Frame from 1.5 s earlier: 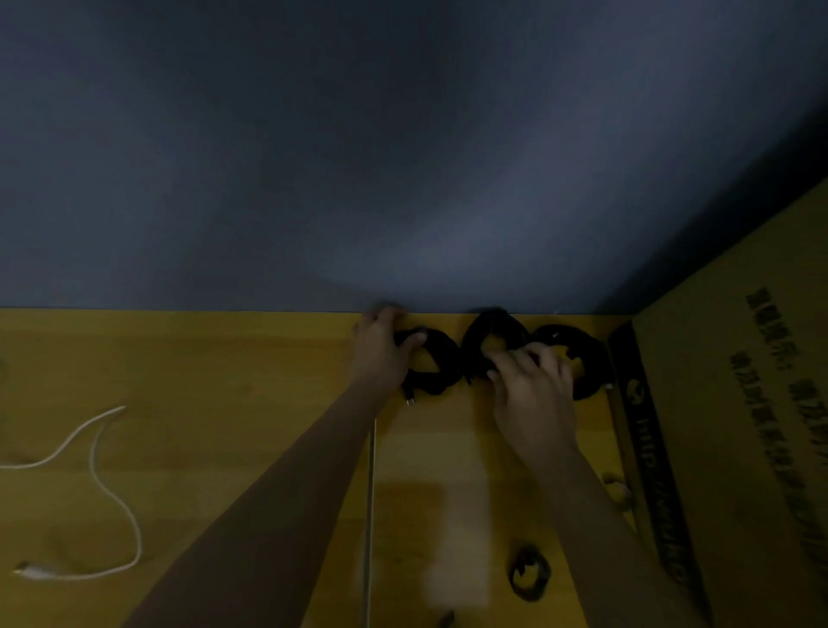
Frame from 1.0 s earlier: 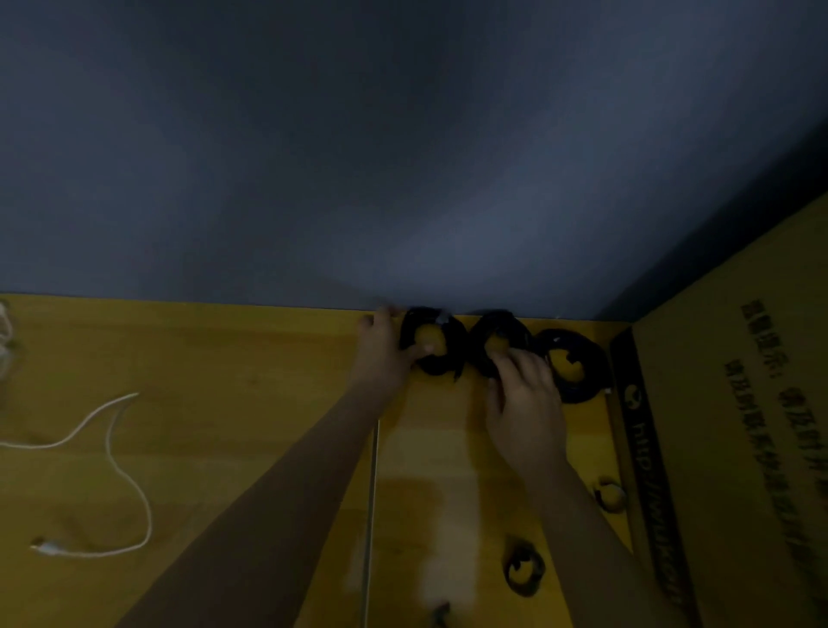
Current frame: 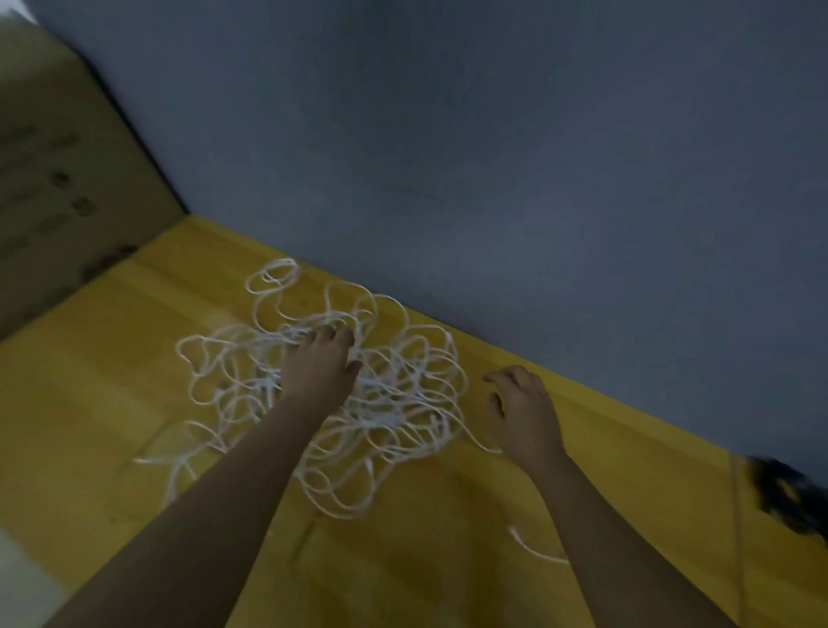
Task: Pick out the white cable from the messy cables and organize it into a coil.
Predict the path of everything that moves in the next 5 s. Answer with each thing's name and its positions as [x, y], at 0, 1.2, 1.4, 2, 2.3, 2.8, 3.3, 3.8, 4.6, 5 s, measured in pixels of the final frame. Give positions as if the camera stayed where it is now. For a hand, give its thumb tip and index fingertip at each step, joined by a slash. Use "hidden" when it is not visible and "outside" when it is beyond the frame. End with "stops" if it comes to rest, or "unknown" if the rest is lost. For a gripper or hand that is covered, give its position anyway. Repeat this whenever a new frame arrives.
white cable: [273, 277] [230, 264] [206, 260] [188, 258] [148, 210] outside outside outside outside outside
left hand: [353, 354]/[342, 335] [166, 275]/[171, 268] [194, 296]/[208, 283] [200, 289]/[201, 288] [175, 243]/[176, 248] [54, 140]/[83, 141] [37, 20]/[68, 10] [94, 142]/[80, 161] [4, 155]/outside outside
right hand: [487, 386]/[479, 370] [241, 307]/[261, 299] [237, 304]/[235, 300] [283, 318]/[289, 315] [248, 289]/[249, 272] [88, 70]/[72, 70] outside [62, 127]/[55, 146] [152, 283]/[141, 300] [118, 266]/[110, 283]

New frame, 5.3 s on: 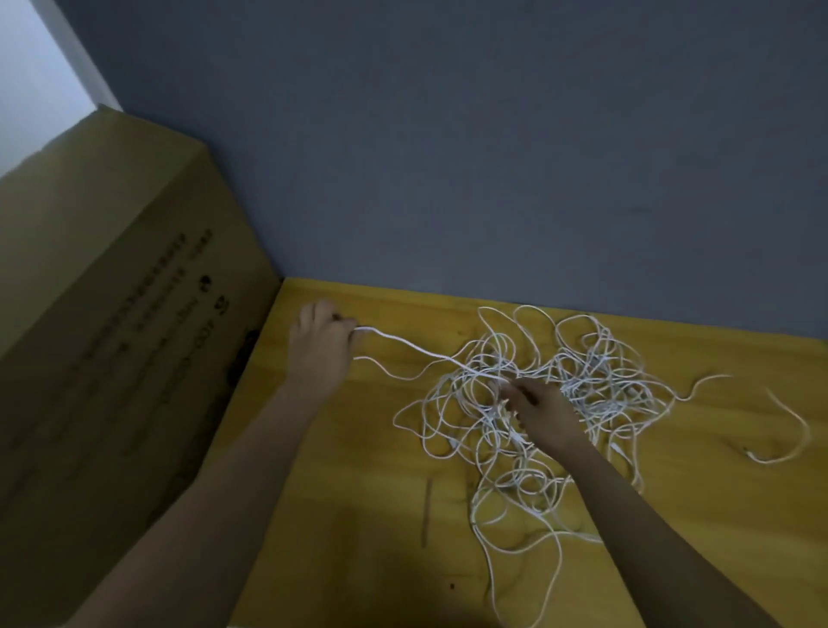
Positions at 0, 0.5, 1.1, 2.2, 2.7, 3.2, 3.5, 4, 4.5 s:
white cable: [411, 346] [485, 290] [504, 221] [532, 245] [512, 343] [455, 321] [432, 352] [474, 395] [462, 384]
left hand: [365, 329]/[349, 328] [479, 365]/[471, 359] [501, 165]/[518, 172] [549, 210]/[556, 229] [491, 348]/[506, 367] [441, 301]/[450, 328] [440, 335]/[441, 340] [465, 381]/[473, 399] [472, 379]/[478, 398]
right hand: [507, 384]/[502, 402] [516, 255]/[504, 265] [508, 305]/[501, 308] [508, 340]/[496, 335] [539, 329]/[544, 339] [467, 415]/[455, 429] [436, 451]/[432, 437] [523, 381]/[533, 380] [481, 397]/[458, 406]

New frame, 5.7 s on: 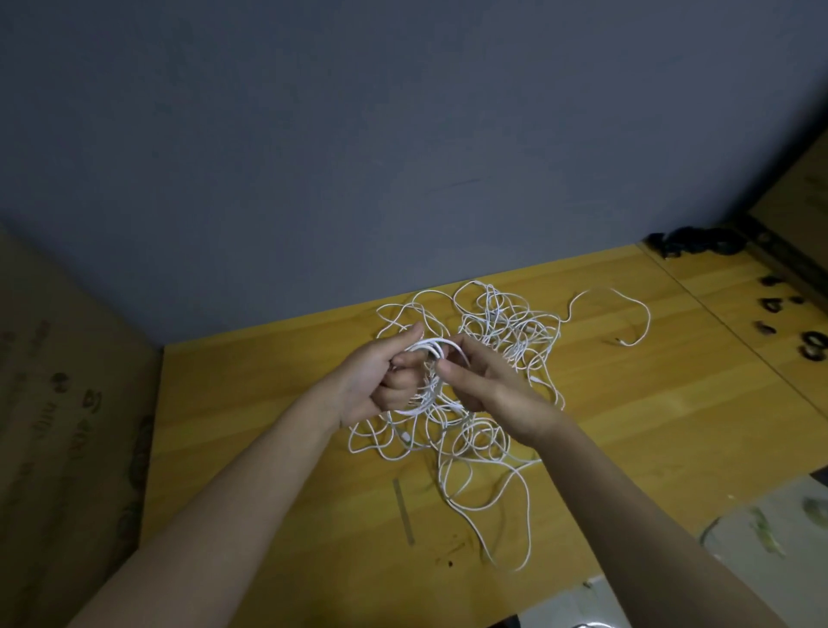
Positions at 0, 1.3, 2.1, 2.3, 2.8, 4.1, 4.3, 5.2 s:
white cable: [431, 360] [437, 374] [377, 271] [436, 267] [470, 61] [527, 117] [535, 122] [474, 135]
left hand: [419, 319]/[396, 361] [442, 353]/[433, 383] [403, 285]/[389, 287] [452, 252]/[425, 289] outside [555, 72]/[499, 144] outside/[542, 77] [498, 58]/[469, 106]
right hand: [431, 359]/[430, 361] [464, 358]/[449, 352] [424, 358]/[420, 354] [518, 223]/[511, 217] [482, 225]/[478, 223] [554, 101]/[549, 106] [524, 154]/[511, 182] [515, 242]/[509, 267]

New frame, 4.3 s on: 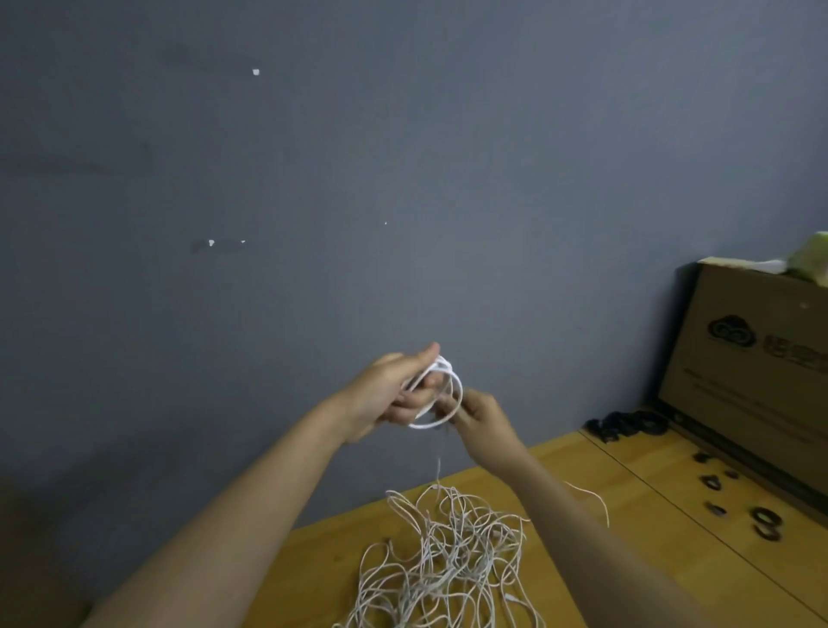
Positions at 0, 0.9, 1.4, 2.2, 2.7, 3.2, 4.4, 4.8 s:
white cable: [435, 392] [401, 395] [350, 400] [359, 469] [404, 528] [416, 541] [415, 594] [385, 549]
left hand: [437, 342]/[426, 381] [404, 365]/[389, 393] [352, 369]/[345, 400] [390, 475]/[373, 488] [415, 489]/[391, 526] [422, 503]/[424, 537] [413, 572]/[405, 608] [372, 515]/[391, 538]
right hand: [438, 403]/[431, 423] [448, 462]/[446, 484] [460, 340]/[448, 352] [395, 559]/[407, 552] [404, 503]/[390, 518] [430, 495]/[410, 515] [435, 563]/[432, 555] [405, 606]/[397, 603]

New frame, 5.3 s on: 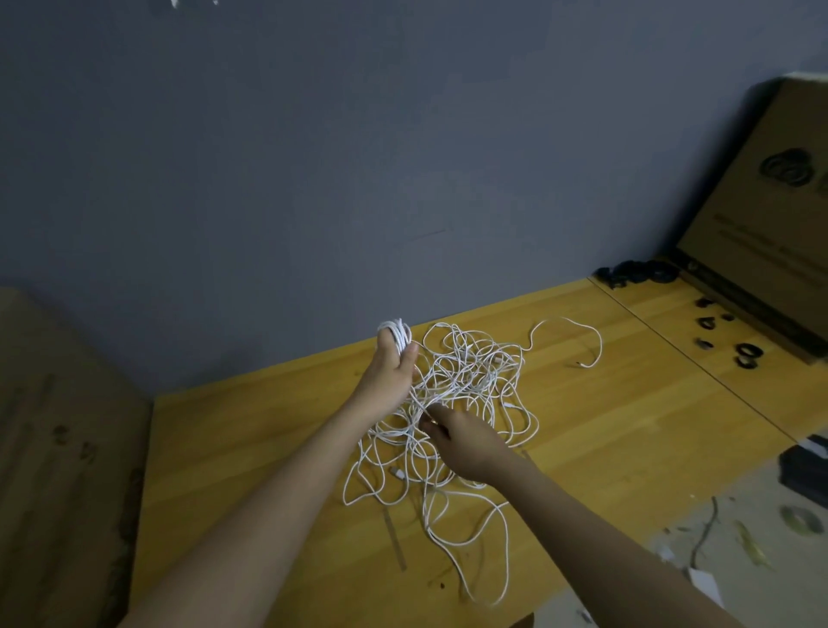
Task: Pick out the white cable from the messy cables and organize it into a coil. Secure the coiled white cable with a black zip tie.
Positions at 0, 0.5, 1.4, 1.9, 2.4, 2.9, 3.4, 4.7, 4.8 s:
white cable: [399, 342] [433, 406] [461, 426] [564, 387] [665, 354] [724, 343] [769, 335] stops
left hand: [415, 342]/[408, 338] [433, 381]/[440, 411] [466, 393]/[461, 406] [561, 363]/[548, 375] [660, 340]/[663, 351] [711, 324]/[714, 337] [768, 319]/[743, 327] [730, 318]/[721, 314] [733, 319]/[720, 315]
right hand: [423, 420]/[423, 424] [441, 420]/[451, 413] [472, 389]/[463, 411] [584, 373]/[567, 370] [670, 347]/[662, 342] [737, 329]/[721, 331] [773, 319]/[761, 328] stops

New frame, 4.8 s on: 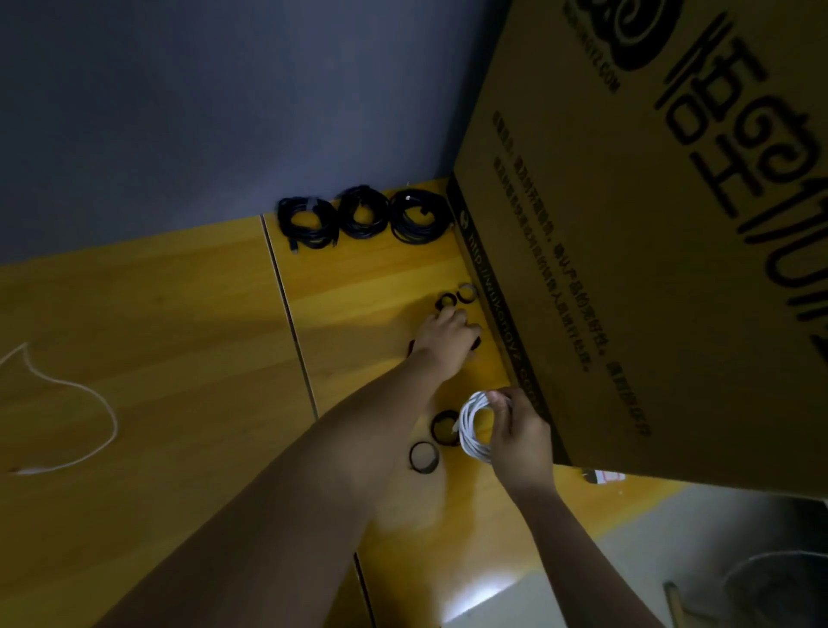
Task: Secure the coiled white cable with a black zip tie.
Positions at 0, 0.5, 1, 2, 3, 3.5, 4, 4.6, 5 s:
white cable: [480, 426] [463, 433] [332, 512] [333, 557] [294, 549] [254, 568] [237, 576] [258, 572] [249, 578]
small black cable tie: [475, 342] [452, 359] [326, 419] [316, 466] [303, 494] [259, 497] [251, 509] [266, 514] [263, 504]
left hand: [475, 349]/[469, 329] [453, 366]/[446, 359] [336, 419]/[337, 424] [298, 463]/[315, 457] [292, 500]/[307, 485] [254, 500]/[269, 519] [251, 530]/[279, 520] [248, 534]/[269, 506] [237, 539]/[257, 513]
right hand: [492, 394]/[486, 395] [480, 402]/[468, 405] [341, 447]/[315, 433] [328, 478]/[313, 491] [327, 483]/[309, 488] [271, 515]/[263, 514] [246, 515]/[278, 474] [273, 506]/[276, 490] [272, 499]/[265, 487]

